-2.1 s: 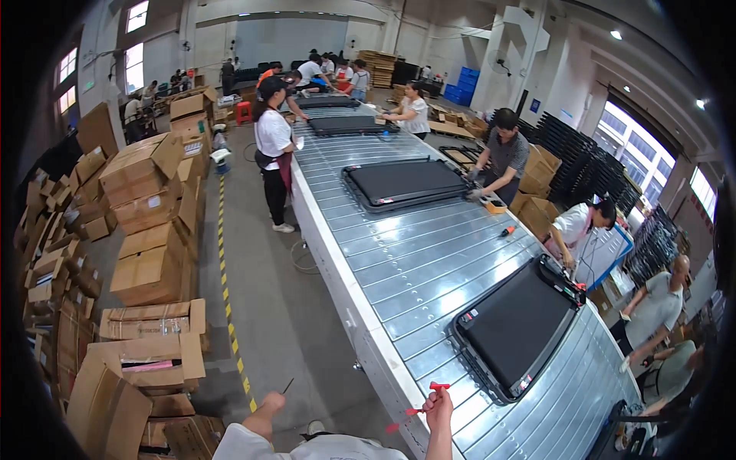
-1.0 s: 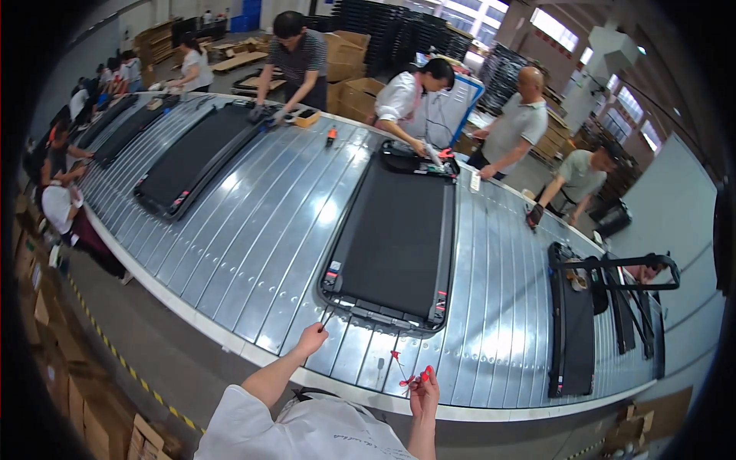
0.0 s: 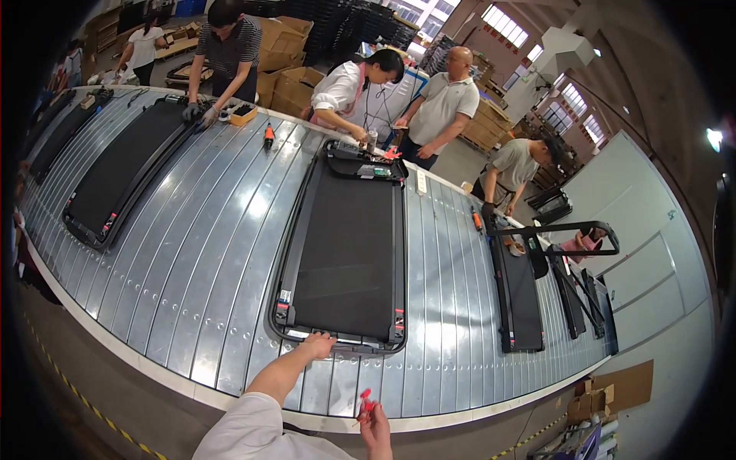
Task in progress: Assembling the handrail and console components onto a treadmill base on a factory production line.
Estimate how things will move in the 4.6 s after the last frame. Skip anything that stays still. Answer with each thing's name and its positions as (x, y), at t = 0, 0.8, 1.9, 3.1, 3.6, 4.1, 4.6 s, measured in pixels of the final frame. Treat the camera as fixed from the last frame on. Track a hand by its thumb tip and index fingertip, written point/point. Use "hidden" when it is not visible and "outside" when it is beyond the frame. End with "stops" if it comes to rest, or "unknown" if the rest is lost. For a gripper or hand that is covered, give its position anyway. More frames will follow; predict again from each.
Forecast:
red safety key with cord: (367, 404) (360, 426) (353, 451) (354, 383) (410, 318) (379, 254) (397, 278)
black treadmill handrail with console: (340, 345) (341, 344) (341, 341) (330, 376) (394, 240) (406, 218) (421, 229)
black treadmill base: (346, 248) (346, 248) (356, 248) (349, 263) (362, 278) stops
left hand: (326, 349)/(335, 339) (329, 350)/(339, 340) (317, 344)/(318, 341) (297, 334)/(303, 328) (340, 235)/(374, 213) (342, 221)/(382, 195) (362, 232)/(401, 206)
right hand: (380, 404)/(372, 401) (368, 421)/(366, 416) (359, 443)/(356, 441) (380, 371)/(375, 364) (459, 304)/(454, 289) (438, 235)/(423, 226) (446, 236)/(432, 238)

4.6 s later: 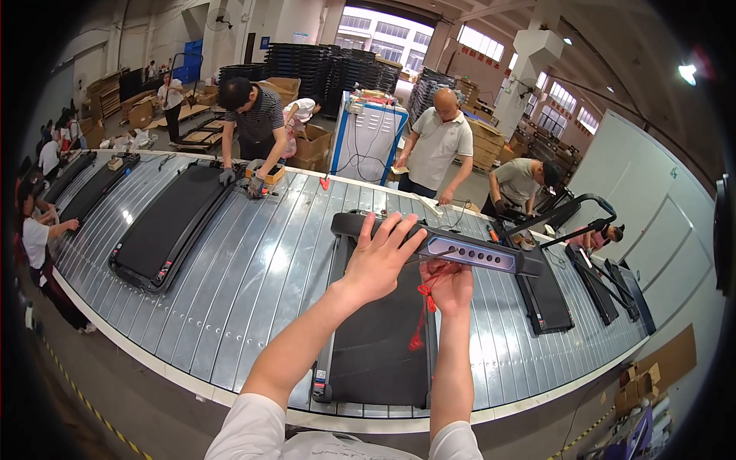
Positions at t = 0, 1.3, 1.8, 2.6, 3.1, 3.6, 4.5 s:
yellow and black T-handle hex driver: hidden (462, 379) (440, 395) (415, 410) (409, 417) (432, 444) (434, 434)
red safety key with cord: (427, 296) (459, 187) stops
black treadmill handrail with console: (437, 245) (462, 124) (476, 140) (474, 133) (469, 142) hidden hidden
left hand: (391, 261)/(419, 232) (451, 137)/(437, 97) (461, 147)/(470, 125) (459, 140)/(470, 128) (458, 142)/(467, 139) (483, 147)/(495, 143) (471, 136)/(475, 125)
right hand: (462, 252)/(450, 256) (471, 372)/(464, 367) (429, 418)/(423, 417) (405, 421)/(408, 420) (400, 428)/(402, 427) (421, 453)/(423, 451) (428, 449)/(430, 441)

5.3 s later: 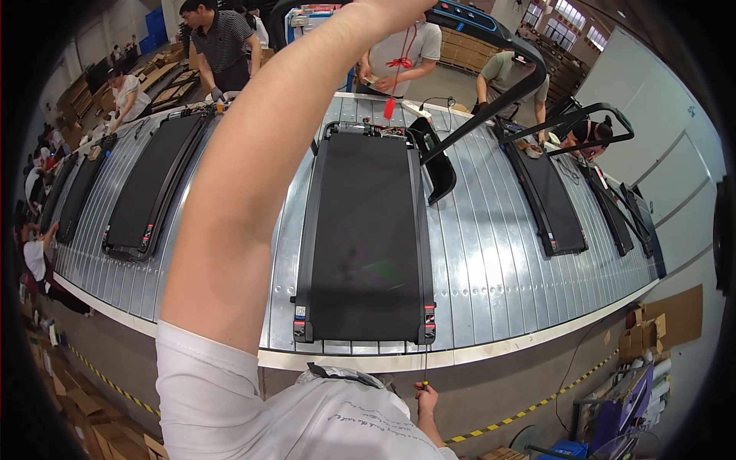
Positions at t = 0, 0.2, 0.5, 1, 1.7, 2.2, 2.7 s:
yellow and black T-handle hex driver: (425, 375) (425, 370) (437, 373) (433, 389) (425, 385) (424, 373) (438, 369)
black treadmill handrail with console: (428, 9) (427, 5) (452, 3) (436, 4) (464, 24) hidden hidden
left hand: (422, 8)/(418, 4) (420, 4)/(416, 0) (455, 14)/(469, 10) (476, 34)/(479, 27) (460, 21)/(461, 19) (450, 25)/(461, 15) (472, 14)/(479, 7)
right hand: (419, 393)/(417, 383) (419, 389)/(417, 379) (429, 385)/(428, 380) (429, 387)/(424, 389) (434, 398)/(436, 393) (431, 385)/(427, 380) (433, 387)/(453, 371)

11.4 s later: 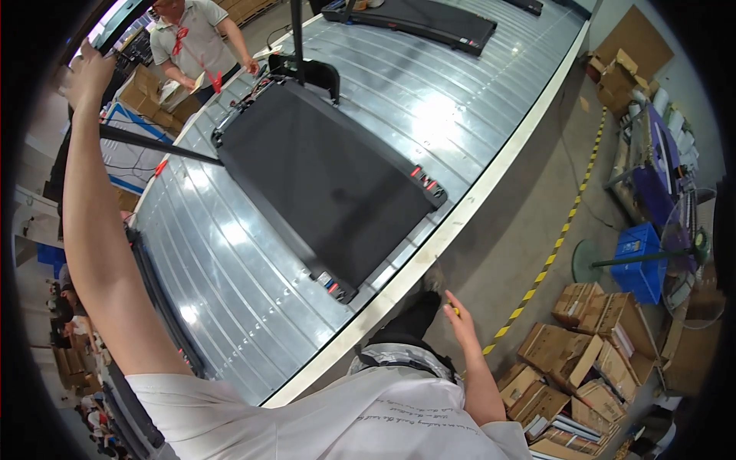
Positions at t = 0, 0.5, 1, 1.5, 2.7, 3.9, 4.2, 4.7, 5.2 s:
yellow and black T-handle hex driver: (453, 307) (476, 215) (486, 200) (489, 198) (484, 194) (489, 200) (486, 199) (484, 222) (490, 242)
black treadmill handrail with console: (115, 29) (133, 3) outside outside outside outside outside outside outside
right hand: (449, 303)/(452, 287) (478, 229)/(479, 218) (499, 211)/(491, 200) (511, 200)/(497, 205) (501, 206)/(500, 201) (507, 205)/(498, 205) (504, 202)/(496, 208) (512, 227)/(500, 233) (496, 253)/(494, 244)

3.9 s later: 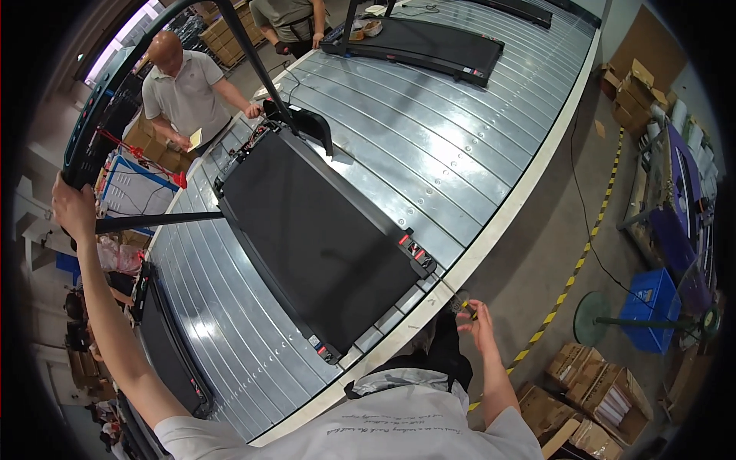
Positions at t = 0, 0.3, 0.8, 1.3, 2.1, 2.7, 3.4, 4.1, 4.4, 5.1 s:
yellow and black T-handle hex driver: (459, 298) (459, 292) (453, 317) (452, 344) (383, 392) (357, 439) (341, 425) (343, 425) (347, 428) (350, 428)
black treadmill handrail with console: (92, 117) (84, 120) (74, 138) (61, 161) (74, 171) stops
left hand: (76, 185)/(58, 171) (72, 189)/(52, 177) (67, 206)/(45, 194) (64, 223)/(37, 216) (365, 422)/(342, 400) (368, 456)/(363, 448) (358, 442)/(355, 437) (361, 436)/(357, 435) (358, 435)/(358, 434) (363, 445)/(355, 436)
right hand: (477, 306)/(470, 301) (478, 296)/(470, 301) (483, 324)/(468, 329) (455, 357)/(457, 344) (380, 410)/(371, 387) (346, 420)/(346, 417) (332, 411)/(330, 407) (332, 412)/(333, 411) (337, 417)/(338, 416) (340, 413)/(344, 414)

